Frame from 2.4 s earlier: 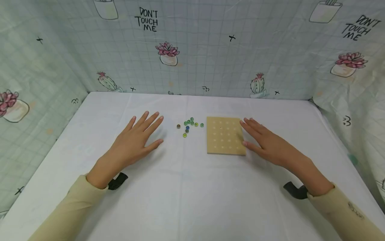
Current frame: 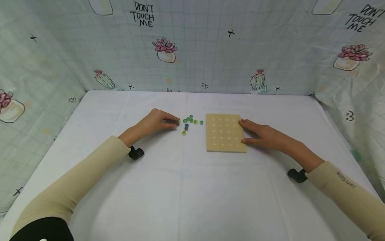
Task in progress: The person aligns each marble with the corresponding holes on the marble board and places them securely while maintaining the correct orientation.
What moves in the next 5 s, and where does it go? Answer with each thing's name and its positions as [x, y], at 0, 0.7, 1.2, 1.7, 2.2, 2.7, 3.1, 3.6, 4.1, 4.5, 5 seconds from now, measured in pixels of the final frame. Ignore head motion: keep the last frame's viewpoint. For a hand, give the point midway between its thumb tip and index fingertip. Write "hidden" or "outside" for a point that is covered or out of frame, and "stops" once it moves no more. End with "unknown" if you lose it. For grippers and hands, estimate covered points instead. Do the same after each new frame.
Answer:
dark brown glass marble: [177, 124] [178, 124] [178, 124] [178, 122] [179, 113] [184, 113] [187, 114] [192, 112] [199, 112] [206, 109] [208, 110]
left hand: [177, 125] [177, 125] [177, 125] [176, 122] [177, 114] [182, 115] [185, 115] [190, 113] [197, 112] [204, 110] [206, 110]

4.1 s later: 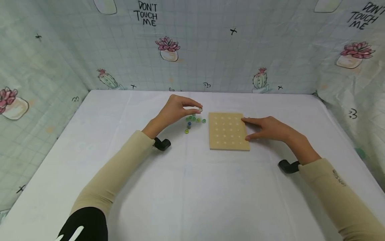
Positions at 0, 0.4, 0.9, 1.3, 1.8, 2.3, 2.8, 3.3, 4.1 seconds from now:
dark brown glass marble: [202, 110] [209, 107] [211, 108] [213, 108] [217, 111] [217, 113] [216, 117] stops
left hand: [200, 110] [207, 109] [209, 109] [211, 109] [216, 111] [216, 114] [216, 117] [216, 115] [198, 108]

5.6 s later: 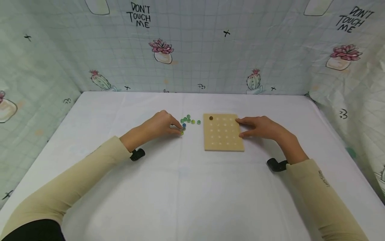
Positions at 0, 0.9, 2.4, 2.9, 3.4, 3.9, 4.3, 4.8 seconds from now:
yellow-green glass marble: [182, 133] [182, 133] [186, 124] [192, 120] [201, 116] [206, 115] [211, 114] [215, 112]
left hand: [179, 133] [180, 135] [184, 126] [192, 121] [200, 116] [205, 115] [211, 115] [215, 113]

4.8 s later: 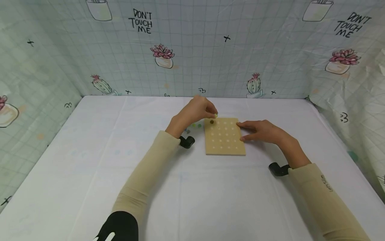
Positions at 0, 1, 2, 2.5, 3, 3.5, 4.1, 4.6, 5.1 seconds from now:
left hand: [216, 117] [218, 120] [219, 122] [216, 120] [198, 119] [184, 127] [180, 132] [186, 130] [186, 131]

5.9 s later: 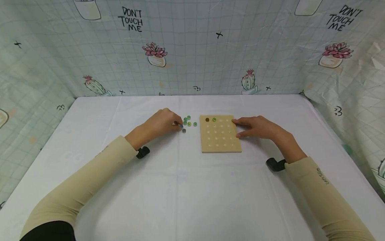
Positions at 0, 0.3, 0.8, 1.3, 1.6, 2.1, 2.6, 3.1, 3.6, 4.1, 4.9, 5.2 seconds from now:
blue glass marble: [182, 126] [181, 123] [184, 120] [191, 118] [199, 116] [215, 114] [223, 113] [224, 115] [221, 117] stops
left hand: [180, 128] [179, 125] [182, 123] [190, 120] [198, 118] [214, 116] [222, 115] [224, 116] [221, 118] [220, 120] [215, 115] [203, 111]

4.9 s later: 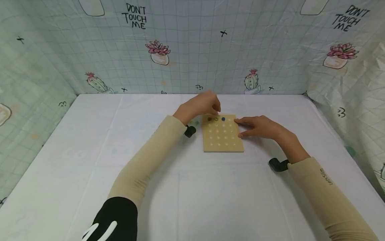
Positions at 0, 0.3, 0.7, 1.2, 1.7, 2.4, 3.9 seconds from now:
gray multicolored glass marble: [186, 129] [186, 129] [186, 129] [186, 129] [186, 129] [186, 129] [198, 121]
left hand: [218, 114] [205, 110] [185, 112] [179, 119] [182, 125] [185, 132] [197, 122]

